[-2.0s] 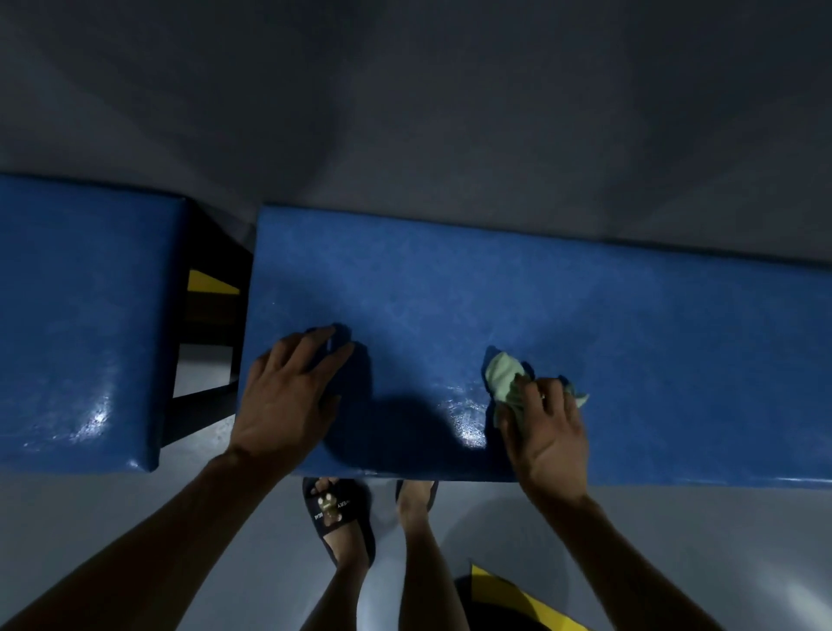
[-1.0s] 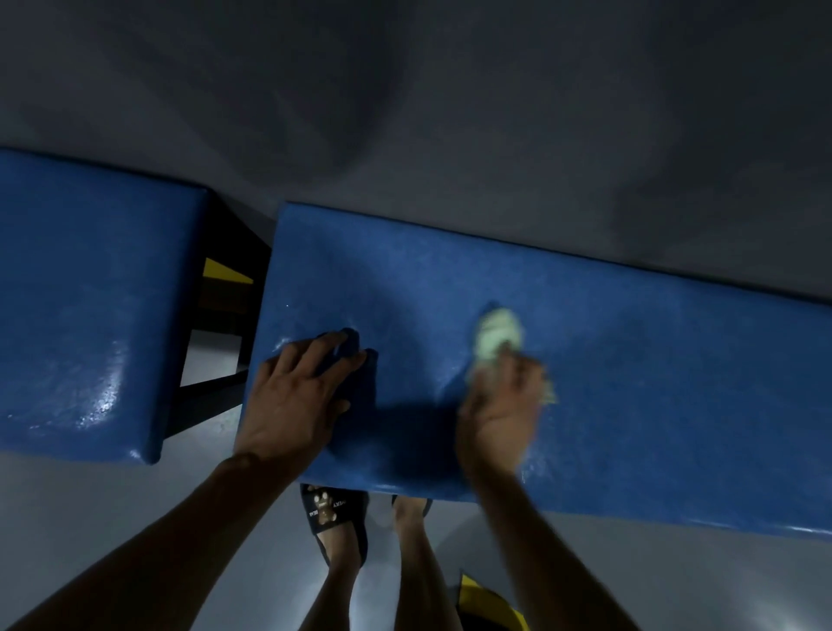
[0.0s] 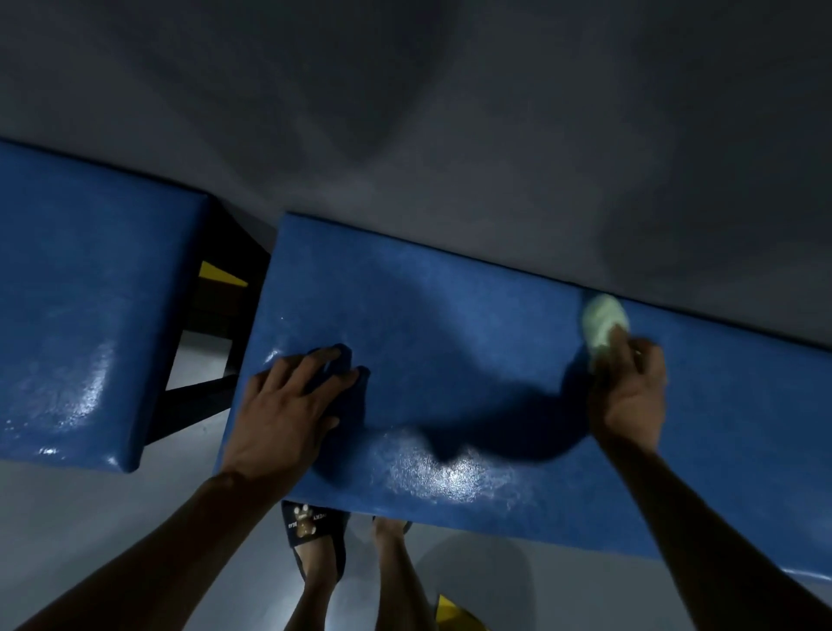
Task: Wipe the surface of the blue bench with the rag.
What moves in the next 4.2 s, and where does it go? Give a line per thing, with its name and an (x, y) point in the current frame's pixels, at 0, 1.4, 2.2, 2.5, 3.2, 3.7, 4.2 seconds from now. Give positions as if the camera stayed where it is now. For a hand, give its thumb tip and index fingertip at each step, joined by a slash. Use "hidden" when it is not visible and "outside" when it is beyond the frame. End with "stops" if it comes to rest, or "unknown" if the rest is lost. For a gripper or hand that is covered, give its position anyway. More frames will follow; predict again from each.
light green rag: (603, 325) (556, 292) (487, 273) (364, 241) (341, 258) (236, 305) (222, 344)
left hand: (329, 430)/(350, 370) (334, 432)/(351, 373) (237, 360)/(244, 318) (237, 372)/(252, 326) (238, 380)/(251, 326) (204, 370)/(237, 340) (158, 389)/(187, 352)
right hand: (602, 362)/(611, 332) (562, 315)/(569, 292) (492, 305)/(502, 277) (354, 277)/(364, 263) (355, 288)/(359, 255) (249, 335)/(249, 301) (226, 376)/(231, 365)

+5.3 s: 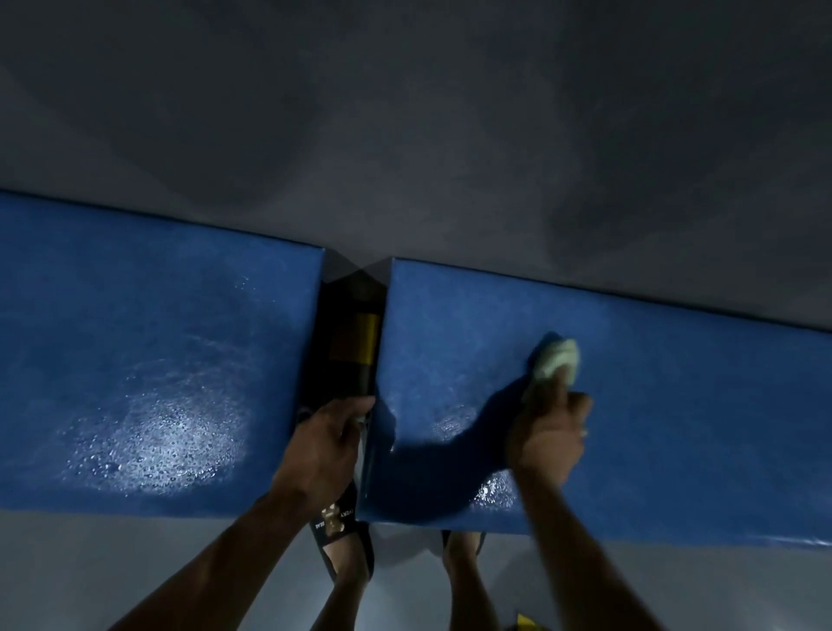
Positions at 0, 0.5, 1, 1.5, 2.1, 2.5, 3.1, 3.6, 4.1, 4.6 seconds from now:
light green rag: (556, 363) (624, 406) (516, 439) (436, 468) (415, 478) (406, 405) (364, 411) (360, 539) (364, 376) (344, 482)
left hand: (345, 425)/(373, 402) (351, 432)/(378, 400) (364, 447)/(379, 407) (360, 501)/(373, 456) (317, 535)/(334, 494) (256, 539)/(285, 503) (226, 541)/(258, 501) (212, 539)/(244, 500) (209, 504)/(243, 478) (149, 517)/(189, 496)
right hand: (531, 398)/(557, 362) (610, 443)/(631, 408) (514, 477)/(525, 443) (425, 495)/(439, 451) (397, 508)/(422, 465) (433, 428)/(417, 394) (393, 436)/(374, 412) (397, 574)/(369, 552) (371, 400)/(364, 368) (369, 524)/(359, 481)

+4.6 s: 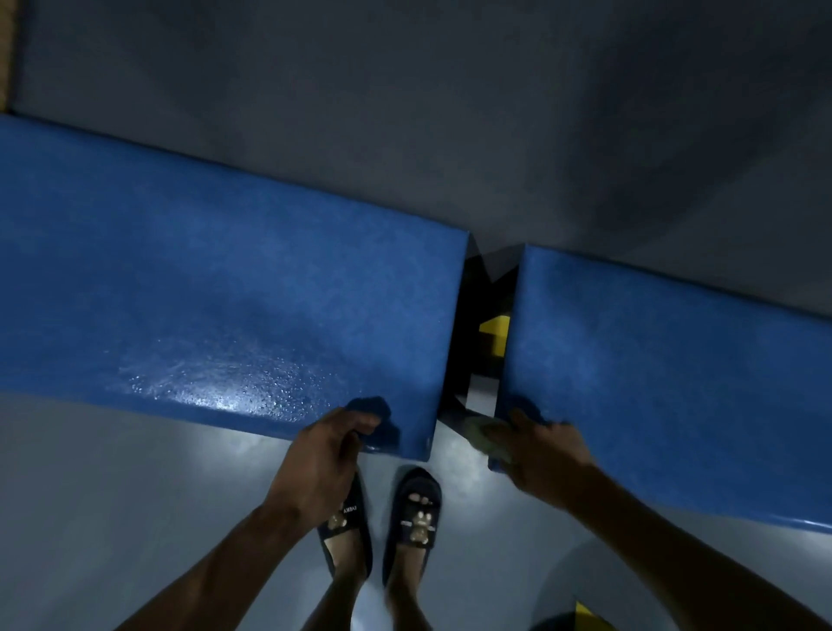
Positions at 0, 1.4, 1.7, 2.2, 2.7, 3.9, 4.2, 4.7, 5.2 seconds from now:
light green rag: (481, 435) (385, 391) (283, 383) (294, 411) (404, 398) (297, 321) (365, 277) (397, 250) (326, 235)
left hand: (344, 439)/(379, 424) (208, 387)/(237, 373) (188, 392)/(218, 371) (208, 385)/(240, 362) (239, 364)/(264, 333) (248, 388)/(253, 314) (249, 398)/(243, 302) (248, 400)/(249, 303) (247, 401)/(252, 311)
right hand: (507, 471)/(495, 434) (371, 414)/(379, 403) (285, 407)/(297, 384) (282, 444)/(293, 414) (378, 415)/(403, 398) (282, 361)/(302, 319) (379, 299)/(378, 266) (401, 281)/(408, 246) (335, 263)/(337, 228)

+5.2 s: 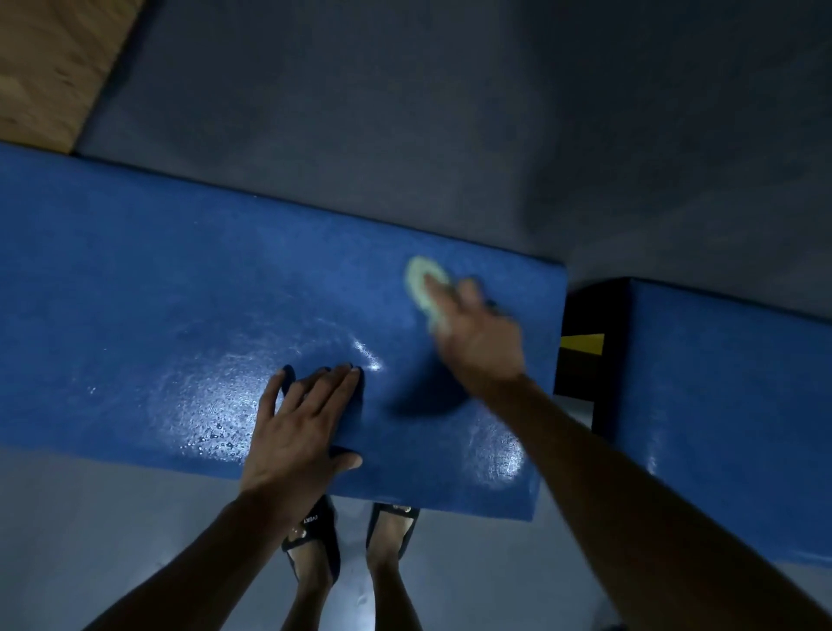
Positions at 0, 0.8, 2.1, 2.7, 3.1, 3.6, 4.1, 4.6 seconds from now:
light green rag: (426, 286) (535, 273) (515, 403) (418, 431) (492, 419) (491, 460) (447, 442) (281, 421)
left hand: (356, 474)/(352, 375) (358, 469)/(350, 374) (357, 471)/(351, 374) (357, 471)/(349, 376) (299, 468)/(309, 410) (181, 457)/(205, 407) (143, 468)/(174, 426) (97, 458)/(129, 410)
right hand: (438, 318)/(437, 277) (537, 292)/(542, 255) (503, 438)/(514, 392) (427, 468)/(425, 421) (453, 440)/(478, 408) (465, 470)/(504, 439) (429, 482)/(455, 432) (285, 486)/(288, 418)

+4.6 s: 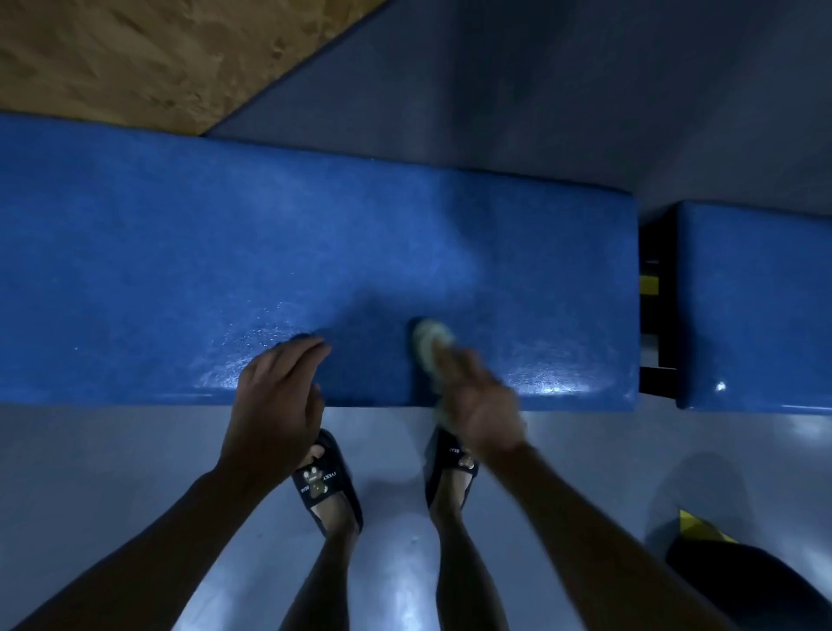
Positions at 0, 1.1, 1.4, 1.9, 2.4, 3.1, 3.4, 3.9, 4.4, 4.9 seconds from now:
light green rag: (434, 349) (379, 296) (544, 256) (452, 237) (388, 207) (386, 173) (422, 172) (469, 173) (393, 171) (400, 169)
left hand: (311, 388)/(321, 348) (321, 361)/(321, 313) (347, 370)/(335, 295) (356, 357)/(347, 274) (358, 357)/(348, 270) (360, 358)/(347, 273) (359, 362)/(346, 277) (358, 357)/(345, 272) (361, 355)/(345, 271) (274, 280)/(274, 241)
right hand: (447, 402)/(442, 344) (374, 353)/(381, 291) (529, 302)/(545, 247) (483, 284)/(458, 230) (400, 244)/(384, 197) (397, 216)/(387, 165) (419, 194)/(422, 160) (472, 204)/(468, 170) (397, 209)/(396, 159) (382, 192)/(401, 159)

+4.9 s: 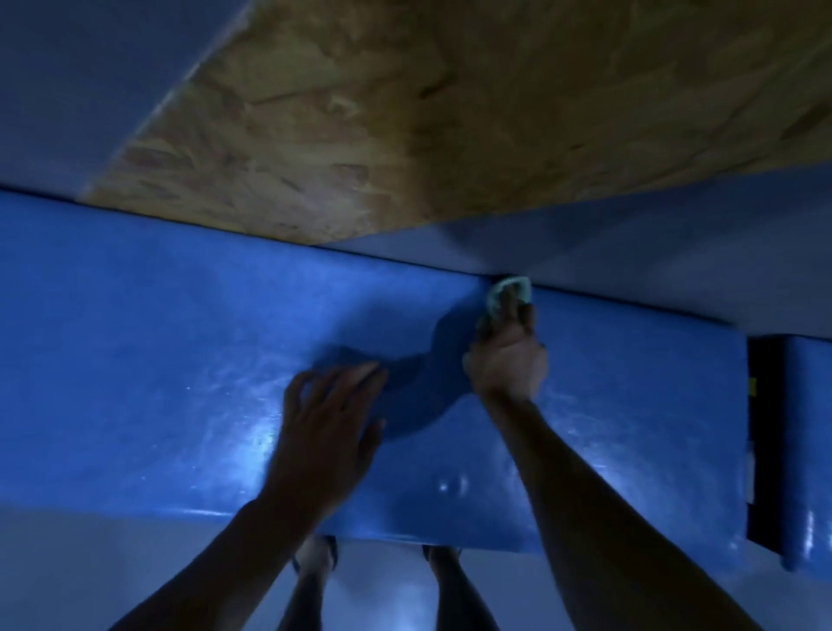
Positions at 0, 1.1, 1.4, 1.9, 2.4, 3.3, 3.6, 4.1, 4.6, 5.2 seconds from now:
light green rag: (508, 298) (436, 286) (418, 297) (520, 354) (441, 379) (410, 461) (416, 484) (376, 509) (492, 503) (444, 480)
left hand: (378, 421)/(379, 373) (282, 390)/(291, 347) (284, 387)/(292, 343) (284, 389)/(294, 344) (286, 391)/(295, 349) (236, 503)/(266, 447) (237, 527)/(267, 472) (243, 545)/(267, 491) (193, 559)/(223, 493) (108, 547)/(141, 485)
right hand: (488, 320)/(509, 286) (432, 324)/(441, 276) (393, 331)/(425, 287) (497, 392)/(528, 347) (434, 432)/(445, 373) (376, 513)/(418, 453) (413, 551)/(422, 479) (366, 569)/(382, 499) (451, 545)/(493, 492) (412, 508)/(453, 464)

